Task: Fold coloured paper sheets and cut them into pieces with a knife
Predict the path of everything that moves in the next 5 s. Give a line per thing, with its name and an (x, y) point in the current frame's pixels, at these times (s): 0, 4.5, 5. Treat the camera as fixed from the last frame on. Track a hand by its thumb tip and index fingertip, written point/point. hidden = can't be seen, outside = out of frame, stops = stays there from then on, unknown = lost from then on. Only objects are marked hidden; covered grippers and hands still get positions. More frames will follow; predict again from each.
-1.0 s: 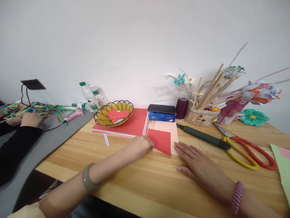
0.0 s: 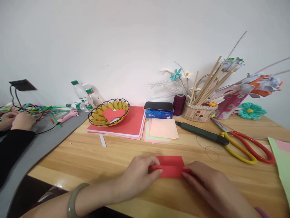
left hand: (159, 170)/(159, 171) (157, 170)/(156, 171) (155, 165)/(156, 168)

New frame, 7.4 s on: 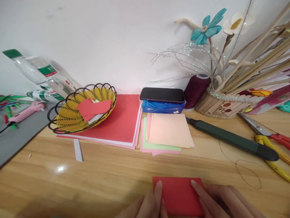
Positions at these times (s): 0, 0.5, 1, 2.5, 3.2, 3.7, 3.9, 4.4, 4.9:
small red paper sheet: (178, 196) (179, 196) (180, 197) (182, 201) (188, 203) (181, 202) (180, 205) outside (183, 206)
dark green utility knife: (232, 138) (232, 138) (232, 138) (232, 138) (232, 138) (232, 138) (232, 138) (217, 132) (251, 146)

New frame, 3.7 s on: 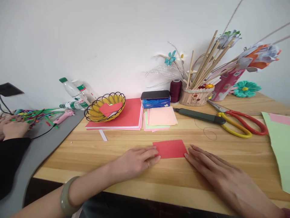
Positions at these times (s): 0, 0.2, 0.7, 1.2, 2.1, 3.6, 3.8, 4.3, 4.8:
small red paper sheet: (170, 149) (169, 150) (183, 173) (171, 150) (159, 127) (160, 127) (160, 127) hidden hidden
dark green utility knife: (200, 116) (200, 116) (192, 112) (205, 113) (191, 151) (187, 149) (187, 150) stops
left hand: (153, 163)/(160, 156) (147, 163)/(159, 157) (163, 196)/(169, 182) unknown
right hand: (207, 169)/(187, 155) (209, 170)/(188, 156) (199, 117)/(197, 109) (212, 121)/(210, 107) (207, 160)/(188, 146) (204, 160)/(182, 143) (209, 166)/(181, 145) (213, 170)/(183, 148) (211, 167)/(183, 147)

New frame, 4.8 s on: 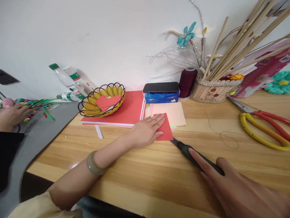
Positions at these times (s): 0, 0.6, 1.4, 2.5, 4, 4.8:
small red paper sheet: hidden hidden (165, 126) hidden (164, 127) (166, 132)
dark green utility knife: (199, 158) (194, 152) (191, 146) (184, 135) (179, 129) (207, 109)
right hand: (226, 183)/(192, 155) (220, 175)/(188, 148) (214, 166)/(185, 140) (204, 152)/(180, 130) (190, 140)/(176, 123) (206, 114)/(207, 104)

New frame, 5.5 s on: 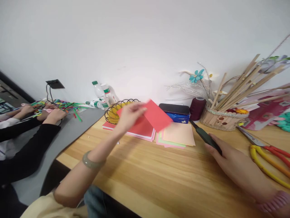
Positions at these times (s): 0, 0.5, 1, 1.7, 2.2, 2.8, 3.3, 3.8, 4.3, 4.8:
small red paper sheet: (156, 116) (129, 113) stops
dark green utility knife: (208, 139) (214, 137) (215, 139) (230, 153) stops
peach paper sheet: (179, 134) (179, 134) (179, 134) (184, 134) (189, 182) (183, 166) (179, 160) (177, 155) stops
left hand: (146, 110)/(148, 107) (126, 107)/(131, 103) (179, 148)/(179, 146) (173, 143)/(173, 129) (170, 179)/(172, 181) (167, 168)/(166, 168) (166, 164)/(168, 169) (167, 164)/(173, 164) stops
right hand: (209, 143)/(208, 135) (217, 141)/(218, 138) (212, 147)/(211, 136) (196, 143)/(193, 144) (206, 186)/(193, 179) (195, 170)/(202, 180) (192, 167)/(196, 167) (194, 169)/(193, 170) (196, 173)/(189, 169) (199, 178)/(189, 168)

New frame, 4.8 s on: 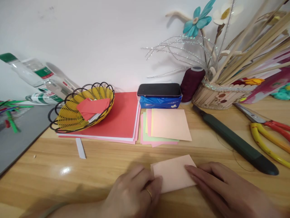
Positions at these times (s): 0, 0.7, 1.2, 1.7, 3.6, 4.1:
left hand: (156, 181)/(164, 180) (163, 188)/(164, 171) (160, 186)/(161, 174) (159, 187)/(160, 177) (164, 194)/(162, 178) (164, 197)/(162, 180)

